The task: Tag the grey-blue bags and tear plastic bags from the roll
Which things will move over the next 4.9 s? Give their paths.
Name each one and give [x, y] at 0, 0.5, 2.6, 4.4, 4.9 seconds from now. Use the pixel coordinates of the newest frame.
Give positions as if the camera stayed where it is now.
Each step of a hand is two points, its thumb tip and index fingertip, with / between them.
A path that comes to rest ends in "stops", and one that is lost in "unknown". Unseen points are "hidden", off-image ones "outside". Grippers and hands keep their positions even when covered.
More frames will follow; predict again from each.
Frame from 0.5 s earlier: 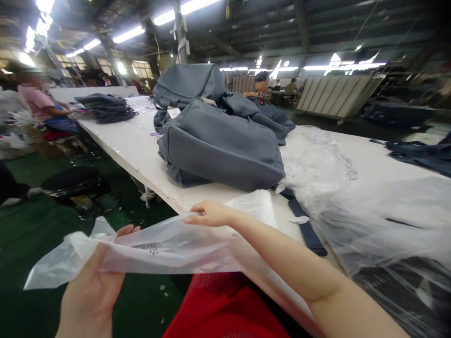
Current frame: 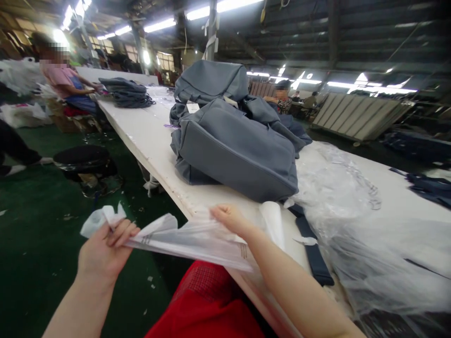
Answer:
crumpled bunch of translucent plastic bags: [116, 228] [186, 217] [191, 208] hidden hidden
left hand: [118, 218]/[111, 228] [195, 228]/[192, 212] [207, 211]/[202, 206] unknown
right hand: [212, 206]/[216, 217] [195, 223]/[201, 229] [234, 198]/[232, 204] [248, 222]/[250, 222] [253, 222]/[259, 228]

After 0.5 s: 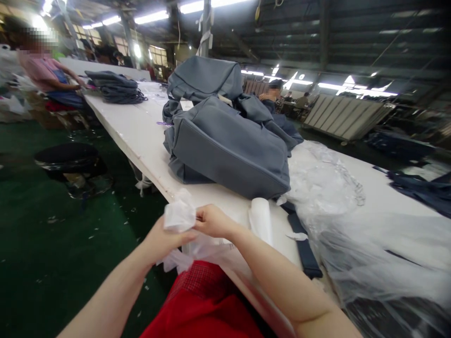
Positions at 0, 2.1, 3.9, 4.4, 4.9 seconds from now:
crumpled bunch of translucent plastic bags: [180, 218] [185, 208] hidden hidden [169, 207]
left hand: [189, 228]/[186, 213] [201, 211]/[196, 206] unknown
right hand: [189, 224]/[195, 229] [228, 197]/[226, 204] [242, 220]/[244, 221] [247, 220]/[253, 226] [245, 221]/[247, 227]

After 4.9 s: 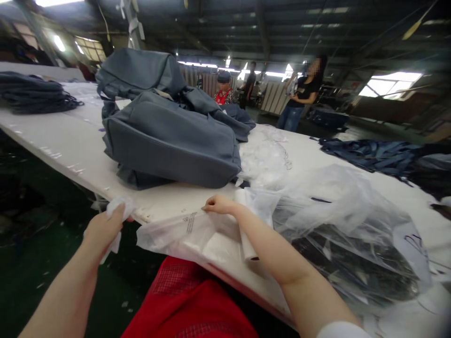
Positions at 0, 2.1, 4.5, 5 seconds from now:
white roll of plastic bags: [247, 230] [247, 230] hidden [220, 199]
crumpled bunch of translucent plastic bags: [117, 218] [136, 215] hidden hidden
left hand: [119, 208]/[123, 218] [158, 202]/[154, 203] unknown
right hand: [203, 210]/[207, 214] [207, 197]/[207, 201] [258, 204]/[272, 205] [193, 213]/[194, 202]

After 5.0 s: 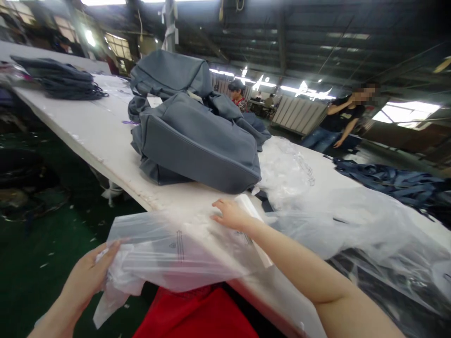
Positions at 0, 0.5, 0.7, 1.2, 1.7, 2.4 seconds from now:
crumpled bunch of translucent plastic bags: hidden hidden [152, 225] [150, 236] [108, 238] [181, 235]
right hand: [214, 216]/[213, 205] [208, 220]/[207, 215] [207, 219]/[207, 217] [206, 213]/[207, 215] [211, 199]/[211, 201] [214, 197]/[213, 195]

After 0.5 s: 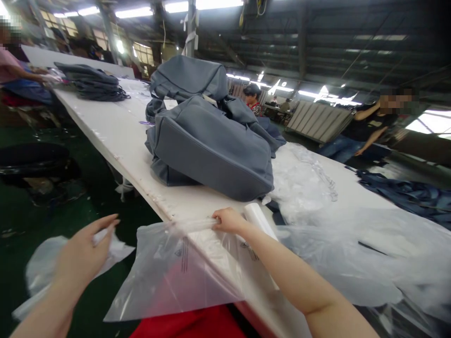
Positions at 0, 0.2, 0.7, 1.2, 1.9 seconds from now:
crumpled bunch of translucent plastic bags: hidden [157, 228] [154, 239] [114, 237] [185, 242]
right hand: [215, 228]/[214, 223] [213, 227]/[213, 224] [213, 221]/[213, 223] [219, 207]/[218, 209] [222, 204]/[222, 203]

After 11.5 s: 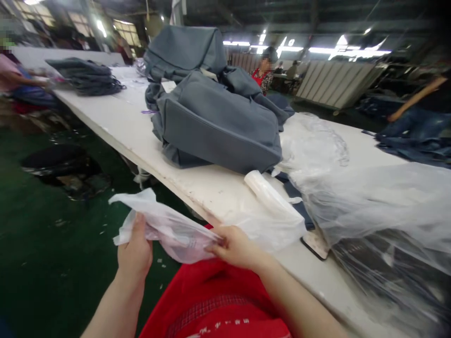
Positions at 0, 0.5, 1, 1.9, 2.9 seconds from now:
crumpled bunch of translucent plastic bags: [163, 228] [186, 237] [213, 236] hidden [163, 196]
left hand: [143, 212]/[142, 207] [172, 216]/[156, 192] [214, 224]/[212, 234] unknown
right hand: [209, 249]/[208, 241] [220, 232]/[218, 241] [239, 227]/[234, 234] [262, 216]/[256, 220] [266, 222]/[268, 233]

